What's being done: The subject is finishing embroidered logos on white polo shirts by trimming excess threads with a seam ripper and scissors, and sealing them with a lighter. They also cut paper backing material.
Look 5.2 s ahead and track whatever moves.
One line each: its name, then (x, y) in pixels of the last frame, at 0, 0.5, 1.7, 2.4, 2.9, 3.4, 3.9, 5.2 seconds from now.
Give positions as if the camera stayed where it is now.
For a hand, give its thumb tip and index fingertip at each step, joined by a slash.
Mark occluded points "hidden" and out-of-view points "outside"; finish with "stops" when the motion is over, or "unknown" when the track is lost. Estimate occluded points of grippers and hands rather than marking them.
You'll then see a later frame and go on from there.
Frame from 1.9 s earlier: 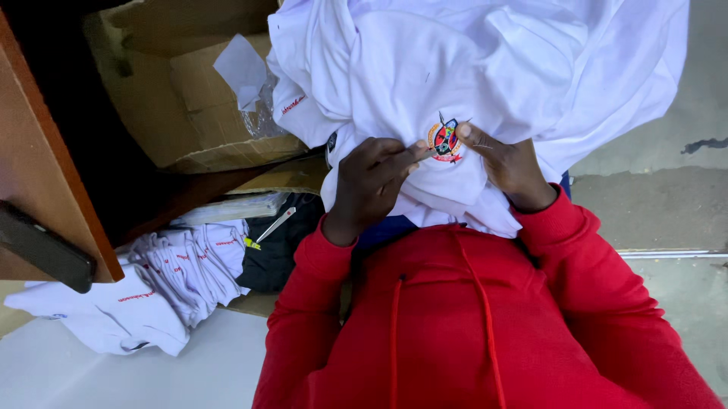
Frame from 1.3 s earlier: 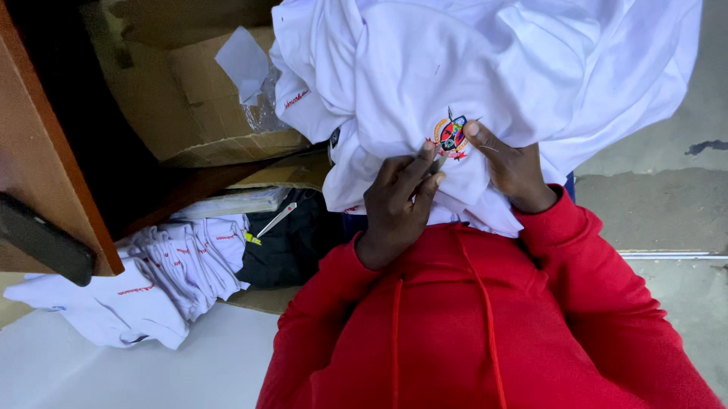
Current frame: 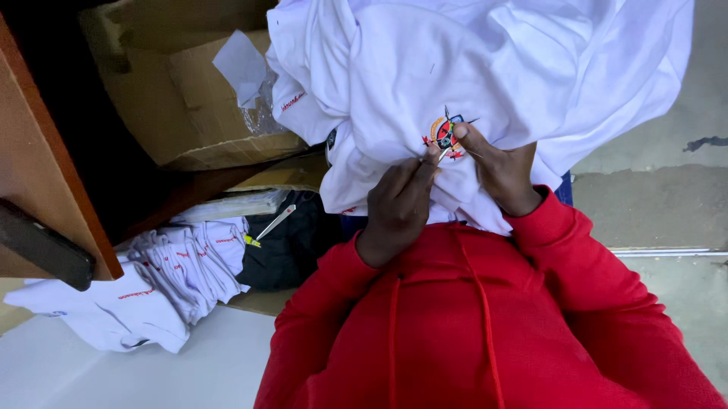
pink thread snips: (430, 169) (424, 170) (424, 163) (423, 178) (427, 174) (428, 172) (430, 179) (438, 184)
left hand: (434, 172)/(439, 149) (431, 172)/(436, 149) (422, 164)/(437, 152) (433, 180)/(434, 154) (435, 174)/(436, 148) (435, 171)/(443, 152) (441, 179)/(445, 150) (445, 185)/(448, 161)
right hand: (453, 128)/(474, 96) (456, 123)/(470, 96) (452, 126)/(469, 96) (461, 113)/(469, 87) (464, 117)/(471, 96) (455, 126)/(469, 99) (463, 145)/(478, 109) (470, 156)/(459, 123)

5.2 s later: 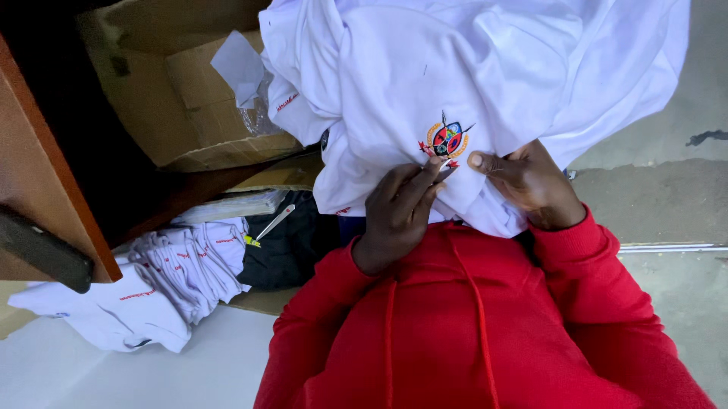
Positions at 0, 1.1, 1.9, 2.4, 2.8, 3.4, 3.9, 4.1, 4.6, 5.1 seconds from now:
white polo shirt with embroidered crest: (478, 97) (475, 95) (430, 81) (410, 82) (501, 72) (481, 100) (487, 79) (491, 75) (493, 72) (474, 89)
pink thread snips: (430, 184) hidden (481, 144) (493, 155) (531, 160) (497, 182) (507, 165) (508, 160) (511, 147) (487, 177)
yellow lighter: (253, 241) (253, 241) (253, 241) (240, 249) (229, 256) (421, 173) (407, 165) stops
left hand: (437, 184)/(439, 160) (463, 176)/(475, 168) (460, 188)/(448, 155) (242, 237)/(238, 242) (229, 247)/(227, 254) (411, 184)/(424, 198) (399, 137)/(426, 171) (392, 144)/(425, 171) (429, 179)/(427, 165) (401, 140)/(416, 173)
right hand: (462, 155)/(449, 122) (471, 157)/(473, 130) (498, 123)/(495, 159) (472, 133)/(473, 102) (512, 155)/(518, 128) (493, 154)/(494, 125) (517, 146)/(504, 135) (527, 142)/(513, 132) (532, 130)/(515, 122) (493, 148)/(459, 141)

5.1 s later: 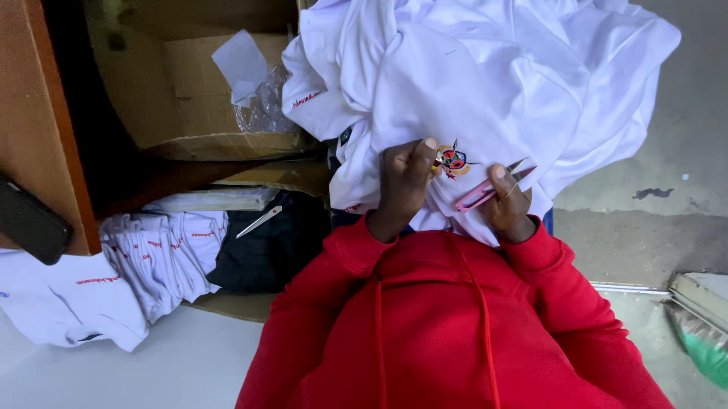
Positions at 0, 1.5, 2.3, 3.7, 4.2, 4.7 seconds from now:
yellow lighter: (433, 166) (421, 163) (414, 166) (412, 163) (417, 167) (425, 169)
left hand: (433, 139)/(439, 171) (420, 140)/(431, 175) (408, 137)/(429, 179) (403, 133)/(432, 178) (410, 135)/(434, 178) (420, 144)/(432, 172)
right hand: (499, 163)/(469, 154) (511, 165)/(493, 158) (508, 171)/(493, 162) (506, 163)/(486, 152) (506, 162)/(488, 154) (506, 167)/(489, 162)

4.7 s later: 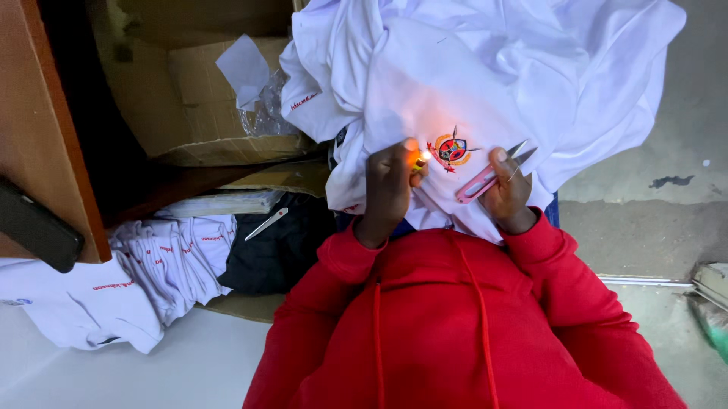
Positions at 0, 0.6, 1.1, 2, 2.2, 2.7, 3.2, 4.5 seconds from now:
pink thread snips: (493, 174) (491, 177) (496, 172) (501, 167) (501, 165) (511, 158) (501, 162) (425, 140)
yellow lighter: (417, 165) hidden hidden (434, 138) (455, 178) (437, 226) hidden (432, 220)
left hand: (411, 139)/(425, 167) (429, 138)/(424, 169) (440, 150)/(426, 180) (433, 138)/(433, 153) (454, 175)/(455, 167) (447, 232)/(445, 221) (488, 215)/(485, 212) (428, 152)/(451, 126)
right hand: (508, 159)/(490, 154) (502, 150)/(475, 144) (509, 156)/(492, 147) (519, 153)/(505, 142) (518, 136)/(499, 117) (517, 129)/(496, 108) (512, 152)/(504, 143) (480, 126)/(489, 107)

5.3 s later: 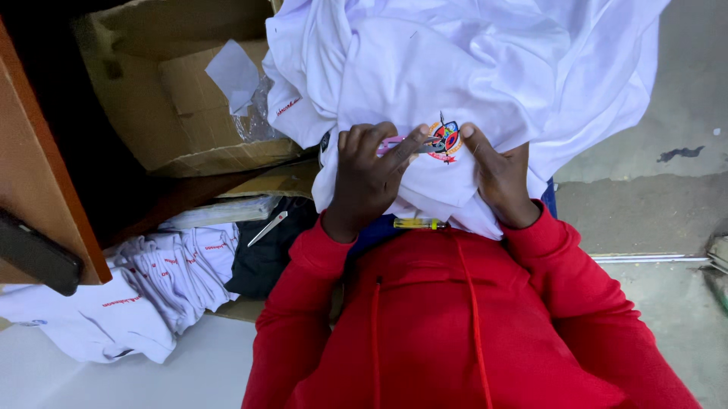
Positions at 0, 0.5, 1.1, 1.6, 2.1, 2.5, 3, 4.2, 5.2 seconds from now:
pink thread snips: (405, 144) (406, 146) (402, 138) (408, 146) (406, 141) (405, 142) (409, 145) (398, 169) (399, 242)
left hand: (410, 156)/(427, 127) (413, 158)/(423, 128) (412, 147)/(426, 130) (413, 159)/(431, 131) (415, 155)/(433, 132) (412, 151)/(428, 141) (418, 154)/(433, 139) (415, 179)/(407, 146) (418, 262)/(429, 266)
right hand: (460, 127)/(474, 102) (460, 126)/(474, 102) (460, 126)/(469, 104) (465, 129)/(475, 105) (458, 125)/(469, 103) (458, 128)/(466, 109) (459, 131)/(469, 109) (472, 123)/(479, 94) (544, 128)/(507, 89)

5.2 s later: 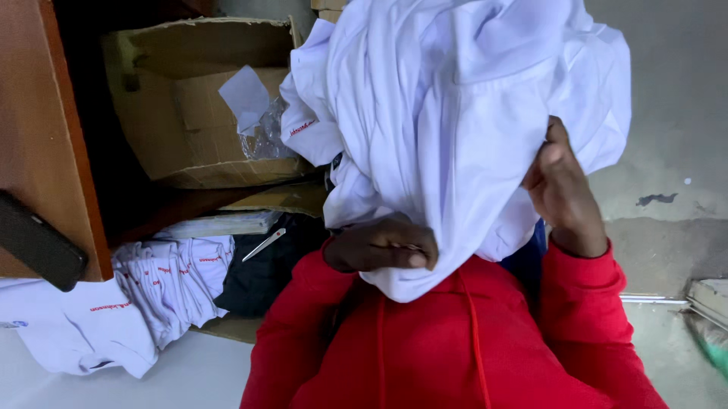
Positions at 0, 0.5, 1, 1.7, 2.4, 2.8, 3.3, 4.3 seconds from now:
white polo shirt with embroidered crest: (472, 119) (461, 128) (450, 130) (469, 131) (465, 127) (470, 129) (475, 137) (472, 118)
pink thread snips: (407, 247) hidden hidden hidden (449, 213) (401, 197) (355, 183) (379, 163)
left hand: (424, 266)/(433, 271) (343, 180)/(350, 146) (340, 137)/(343, 106) (449, 231)/(470, 207) (454, 213)/(466, 197) (426, 191)/(445, 151) (396, 187)/(400, 180) (403, 155)/(401, 154)
right hand: (539, 152)/(507, 120) (418, 214)/(422, 194) (444, 180)/(444, 166) (572, 179)/(507, 121) (486, 143)/(500, 94) (509, 126)/(509, 90) (585, 129)/(561, 109) (464, 110)/(476, 103)

